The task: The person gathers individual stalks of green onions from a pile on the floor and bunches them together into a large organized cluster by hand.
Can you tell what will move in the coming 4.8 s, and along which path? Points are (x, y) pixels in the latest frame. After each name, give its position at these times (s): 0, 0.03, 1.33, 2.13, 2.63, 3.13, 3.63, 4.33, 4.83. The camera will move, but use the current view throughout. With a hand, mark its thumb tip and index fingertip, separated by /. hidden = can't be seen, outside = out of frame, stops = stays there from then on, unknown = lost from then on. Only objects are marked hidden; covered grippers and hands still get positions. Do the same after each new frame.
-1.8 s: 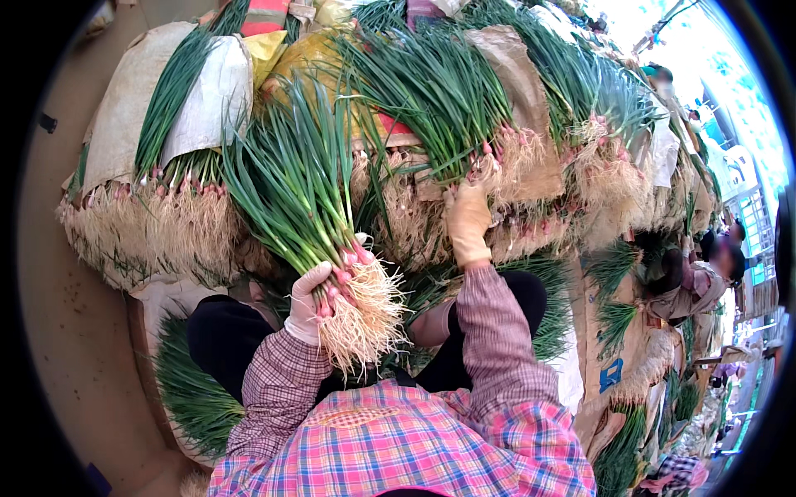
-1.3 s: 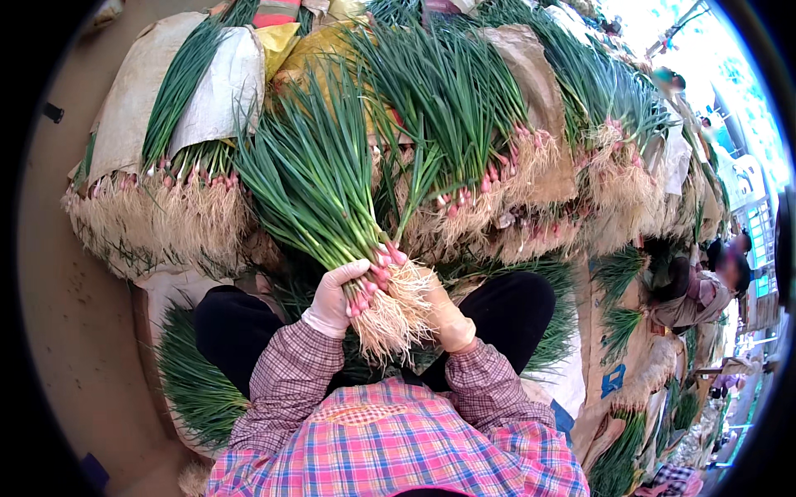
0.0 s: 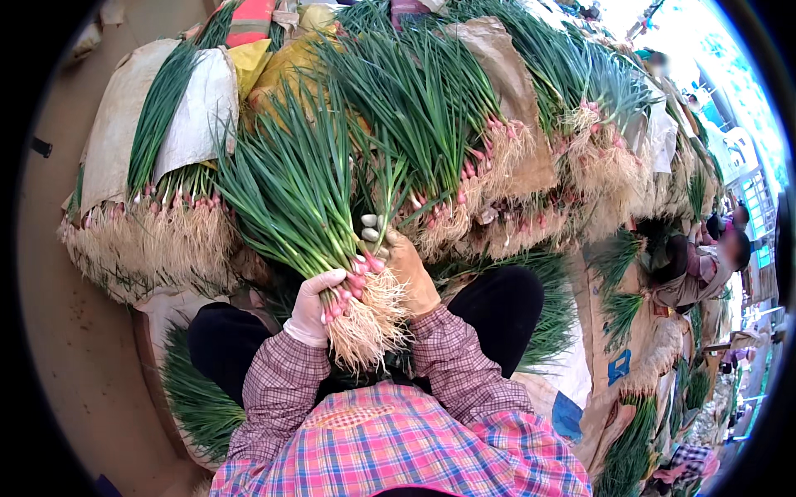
large bunch of green onions: (318, 239) (320, 240) (336, 236) (336, 242) (330, 235) (333, 236) (332, 235) stops
green onion stalk: hidden hidden hidden (473, 175) (389, 198) (394, 200) hidden hidden hidden
left hand: (340, 272)/(356, 269) (341, 271)/(357, 269) (357, 269)/(373, 266) (348, 266)/(368, 265) (344, 269)/(366, 268) (343, 266)/(364, 265) (343, 264)/(365, 256) (349, 265)/(372, 258) (338, 264)/(357, 256)
right hand: (385, 220)/(363, 221) (385, 220)/(366, 223) (389, 233)/(378, 238) (468, 201)/(468, 203) (392, 243)/(384, 246) (406, 235)/(403, 239) (429, 239)/(430, 236) (414, 211)/(419, 207) (415, 207)/(406, 218)

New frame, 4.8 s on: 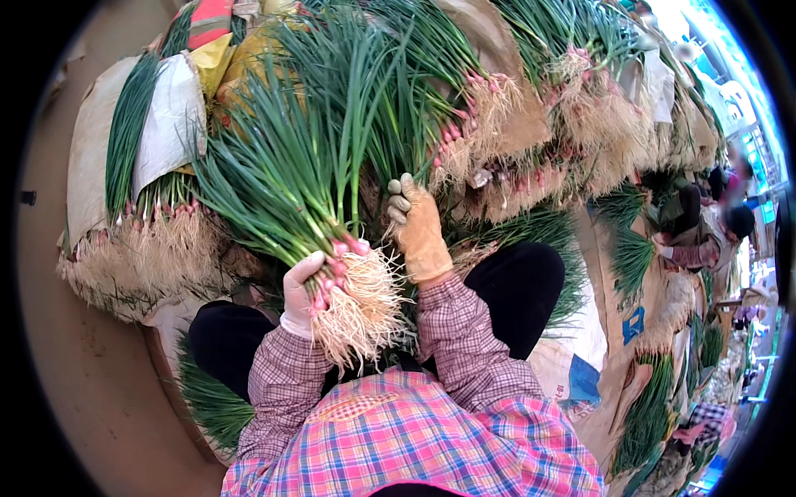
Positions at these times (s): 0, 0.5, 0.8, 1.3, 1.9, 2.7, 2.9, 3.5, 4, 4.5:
large bunch of green onions: (305, 221) (310, 220) (298, 220) (281, 224) (292, 221) (289, 212) (286, 208) (273, 208) (288, 216) (266, 219)
green onion stalk: (400, 149) (361, 186) hidden hidden hidden hidden hidden hidden hidden hidden
green onion stalk: hidden hidden hidden (417, 116) (350, 145) (339, 148) (336, 149) hidden hidden hidden
green onion stalk: hidden hidden hidden hidden hidden hidden hidden (353, 105) (345, 148) hidden
left hand: (321, 250)/(339, 239) (311, 253)/(332, 243) (297, 259)/(323, 241) (301, 257)/(322, 239) (312, 251)/(333, 243) (299, 243)/(314, 241) (305, 248)/(323, 237) (290, 252)/(315, 230) (303, 250)/(323, 231) (273, 262)/(293, 214)
right hand: (397, 179)/(389, 190) (368, 235)/(362, 249) (405, 253)/(425, 236) (417, 159)/(422, 150) (362, 218)/(360, 214) (335, 196)/(343, 200) (369, 187)/(359, 190) (366, 153)/(373, 156) (360, 171)/(359, 181) (372, 137)/(380, 137)

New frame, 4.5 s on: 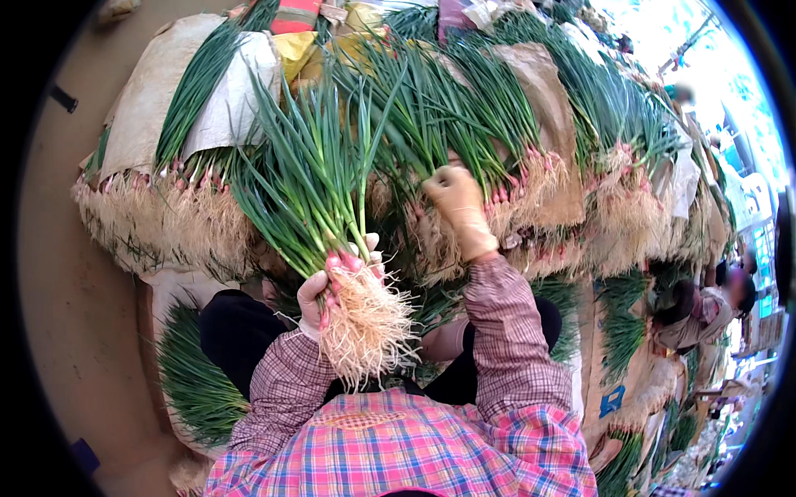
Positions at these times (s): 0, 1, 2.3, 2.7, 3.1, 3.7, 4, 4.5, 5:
large bunch of green onions: (326, 230) (333, 234) (329, 228) (333, 224) (343, 223) (342, 219) (336, 224) (312, 229) (275, 299)
green onion stalk: (423, 149) (389, 184) (390, 195) (390, 193) (393, 202) hidden hidden hidden hidden
green onion stalk: hidden hidden hidden hidden hidden (440, 165) (442, 153) (415, 182) (294, 262)
left hand: (323, 272)/(351, 232) (337, 271)/(365, 251) (317, 263)/(345, 247) (321, 265)/(356, 247) (331, 261)/(361, 243) (333, 257)/(360, 239) (336, 260)/(377, 231) (304, 267)/(352, 241) (209, 353)/(293, 324)
right hand: (432, 180)/(438, 183) (398, 215)/(398, 211) (388, 207)/(369, 215) (389, 203)/(378, 216) (412, 224)/(419, 223) (546, 323)/(548, 323) (450, 189)/(460, 192) (396, 233)/(390, 234) (385, 170)/(379, 174)

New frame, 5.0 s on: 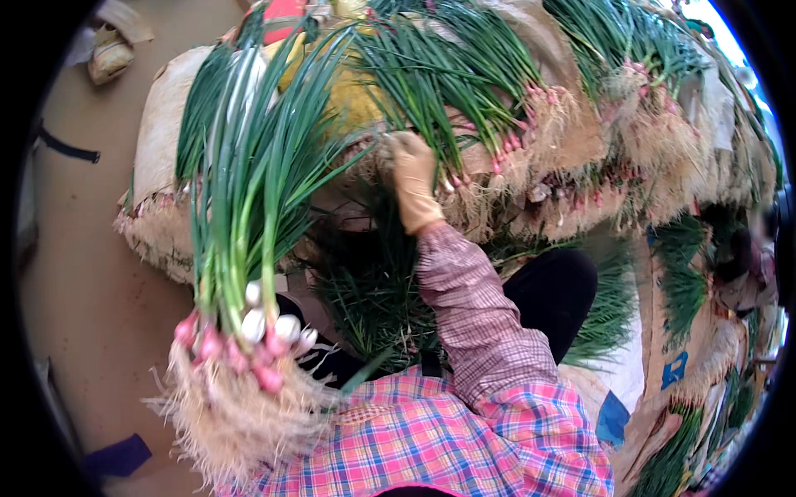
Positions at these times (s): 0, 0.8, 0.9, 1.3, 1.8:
large bunch of green onions: (243, 267) (204, 298) (260, 267) (327, 116) (360, 160)
green onion stalk: hidden hidden hidden (515, 340) (549, 267)
left hand: (193, 313)/(257, 287) (158, 296)/(202, 267) (189, 242)/(250, 206) (315, 98)/(355, 77) (354, 168)/(380, 146)
right hand: (389, 141)/(386, 146) (330, 176)/(327, 166) (378, 172)/(364, 167) (440, 354)/(428, 349) (441, 268)/(501, 191)

